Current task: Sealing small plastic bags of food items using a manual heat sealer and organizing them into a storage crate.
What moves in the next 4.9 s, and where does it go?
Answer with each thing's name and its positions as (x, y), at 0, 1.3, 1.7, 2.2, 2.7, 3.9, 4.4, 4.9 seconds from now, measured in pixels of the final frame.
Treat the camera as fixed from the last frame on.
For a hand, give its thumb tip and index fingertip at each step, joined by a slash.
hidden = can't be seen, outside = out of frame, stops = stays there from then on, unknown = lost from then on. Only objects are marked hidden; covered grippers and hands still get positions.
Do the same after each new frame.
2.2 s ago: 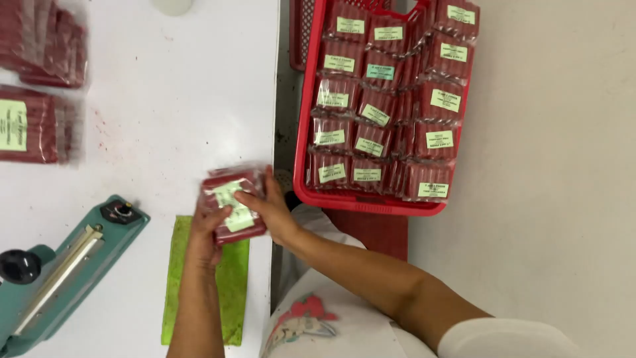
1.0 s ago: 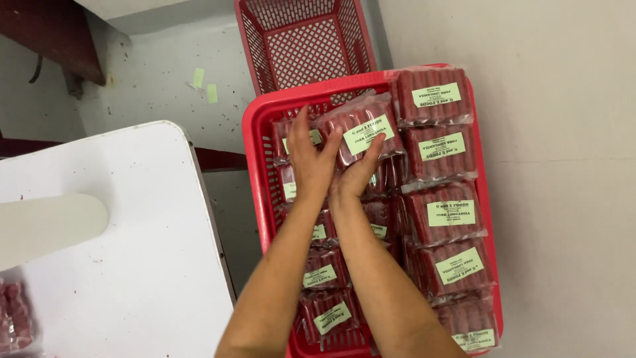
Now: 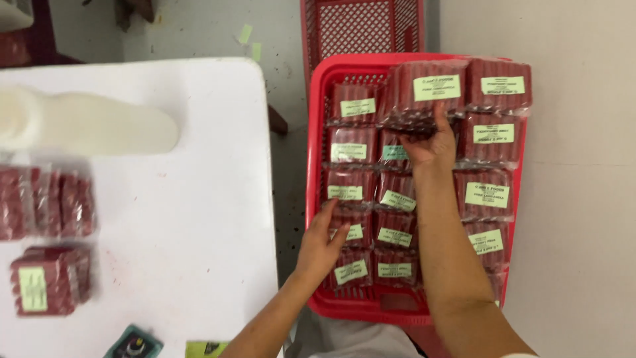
teal heat sealer: (131, 345) (131, 345) (131, 345) (131, 345) outside outside outside outside
labelled bag of red sausages: (42, 285) (41, 302) outside outside outside outside stops
left hand: (346, 225)/(335, 197) outside outside outside outside outside outside outside
right hand: (443, 95)/(424, 108) (72, 305)/outside outside outside outside outside outside outside

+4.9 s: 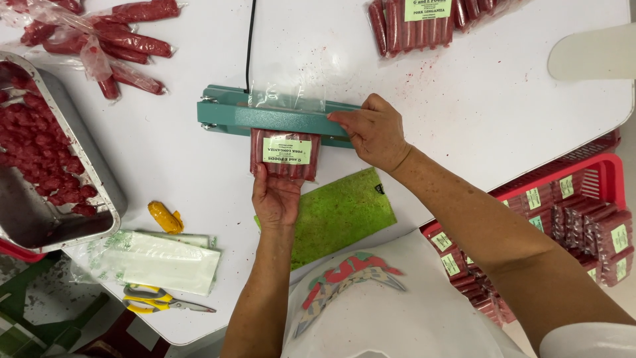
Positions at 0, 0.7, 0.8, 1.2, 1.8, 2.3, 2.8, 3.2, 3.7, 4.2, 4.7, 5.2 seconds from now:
labelled bag of red sausages: (285, 151) (283, 226) (277, 230) (241, 196) (235, 193) stops
labelled bag of red sausages: (421, 22) (421, 22) (421, 22) (423, 18) (368, 206) (327, 227) (287, 148) (281, 149) (281, 147) (282, 149) (281, 148) (278, 165)
left hand: (258, 166)/(267, 150) (259, 226)/(272, 214) (262, 232)/(273, 210) (233, 201)/(205, 195) (365, 198)/(359, 182) (323, 209)/(325, 207) (252, 157)/(266, 141) (251, 155)/(260, 139) (252, 153)/(263, 134) (253, 154)/(261, 137) (254, 155)/(261, 136) (264, 175)/(257, 154)
right hand: (343, 122)/(330, 115) (293, 241)/(282, 200) (290, 255)/(284, 200) (421, 82)/(415, 1) (375, 227)/(389, 175) (398, 192)/(401, 163) (344, 111)/(331, 79) (363, 111)/(334, 77) (360, 111)/(332, 80) (363, 113)/(331, 83) (363, 114)/(329, 83) (329, 126)/(329, 86)

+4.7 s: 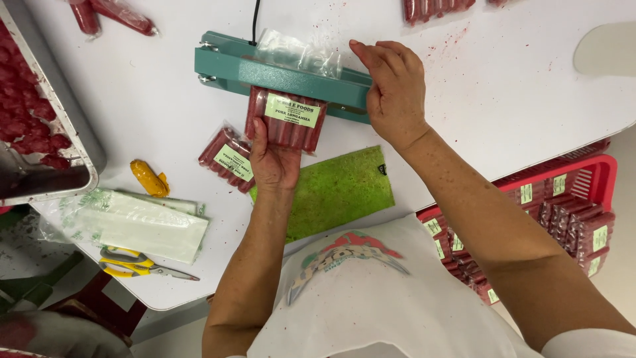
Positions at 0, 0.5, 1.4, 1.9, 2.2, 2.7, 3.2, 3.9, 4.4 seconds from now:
teal heat sealer: (286, 77) (292, 84) (298, 85) stops
labelled bag of red sausages: (287, 116) (283, 138) (226, 169) stops
labelled bag of red sausages: (437, 9) (437, 9) (437, 9) outside (420, 215) (314, 223) (312, 188) (326, 250) (300, 233)
left hand: (258, 120)/(266, 100) (268, 145)/(260, 120) (212, 162)/(189, 172) (226, 167)/(206, 152) (421, 238)/(402, 176) (299, 201)/(306, 184) (296, 172)/(300, 156) (307, 232)/(308, 202) (288, 221)/(290, 195)
right hand: (385, 87)/(355, 45) (353, 95)/(360, 47) (447, 73)/outside (447, 24)/outside (414, 234)/(466, 157) (446, 149)/(502, 76) (407, 120)/(414, 93) (357, 222)/(389, 149) (420, 163)/(423, 137)

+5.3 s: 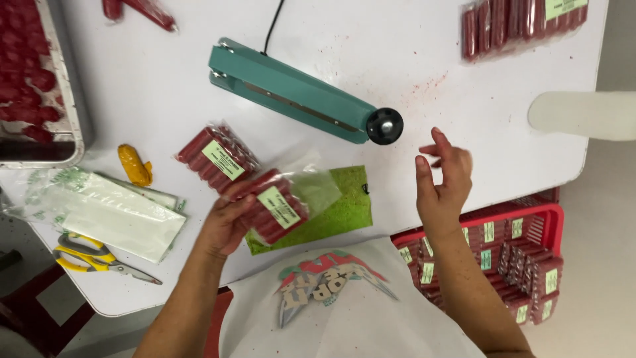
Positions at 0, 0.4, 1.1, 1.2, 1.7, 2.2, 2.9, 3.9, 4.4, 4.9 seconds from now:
teal heat sealer: (296, 92) (286, 82) (291, 88) (291, 88) (288, 89) (288, 89) (289, 88) (294, 93) (299, 90) (299, 90)
labelled bag of red sausages: (274, 207) (309, 147) (285, 125) (285, 125) (285, 125) (285, 124) (285, 126) (275, 153) (234, 210) (212, 162)
left hand: (256, 193)/(262, 176) (288, 131)/(294, 121) (255, 120)/(259, 113) (253, 120)/(259, 114) (251, 116)/(259, 109) (249, 115)/(259, 108) (250, 117)/(259, 108) (250, 151)/(250, 142) (201, 199)/(216, 188) (189, 156)/(184, 169)
right hand: (421, 157)/(436, 129) (343, 103)/(341, 61) (358, 97)/(355, 72) (356, 94)/(352, 68) (360, 96)/(352, 79) (359, 96)/(349, 83) (358, 96)/(350, 85) (332, 134)/(338, 84) (252, 240)/(245, 185) (474, 130)/(489, 98)

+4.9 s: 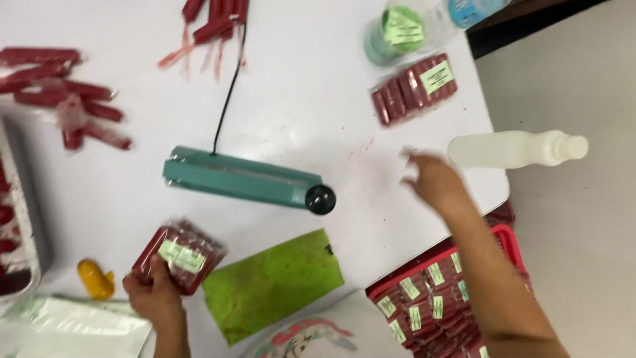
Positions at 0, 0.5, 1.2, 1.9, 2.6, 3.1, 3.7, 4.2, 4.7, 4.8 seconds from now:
labelled bag of red sausages: (431, 80) (422, 82) (381, 205) (263, 282) (262, 286) (267, 286) (246, 209) stops
left hand: (153, 258)/(148, 272) (169, 262)/(159, 251) (360, 255)/(346, 220) (257, 276)/(263, 261) (253, 273)/(262, 260) (260, 270)/(269, 261) (218, 206)/(227, 200) (210, 207)/(226, 200) stops
right hand: (403, 183)/(407, 155) (424, 112)/(414, 54) (358, 223)/(403, 177) (346, 243)/(346, 203) (328, 261)/(334, 213) (348, 240)/(346, 218) (282, 183)/(282, 176) (296, 179)/(291, 174) stops

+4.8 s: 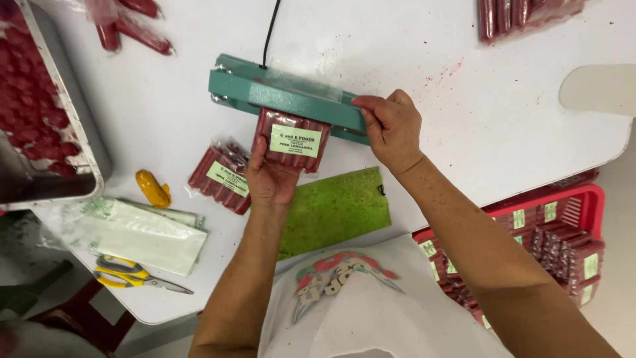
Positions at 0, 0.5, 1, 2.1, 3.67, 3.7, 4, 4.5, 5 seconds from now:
labelled bag of red sausages: (292, 141) (291, 141) (291, 141) (274, 218) (218, 189) stops
labelled bag of red sausages: outside outside outside outside outside outside (616, 59) (389, 268) (323, 228)
left hand: (256, 137)/(274, 127) (257, 136)/(276, 126) (257, 136)/(275, 125) (248, 216)/(250, 192) (182, 207)/(174, 205) (182, 207)/(174, 205) (397, 236)/(400, 208) (363, 237)/(380, 211) (318, 207)/(324, 196)
right hand: (364, 107)/(355, 102) (365, 108)/(355, 106) (364, 107)/(355, 105) (294, 206)/(292, 176) (552, 16)/outside (551, 15)/outside (535, 105)/(597, 37) (452, 216)/(396, 182) (405, 171)/(414, 157)

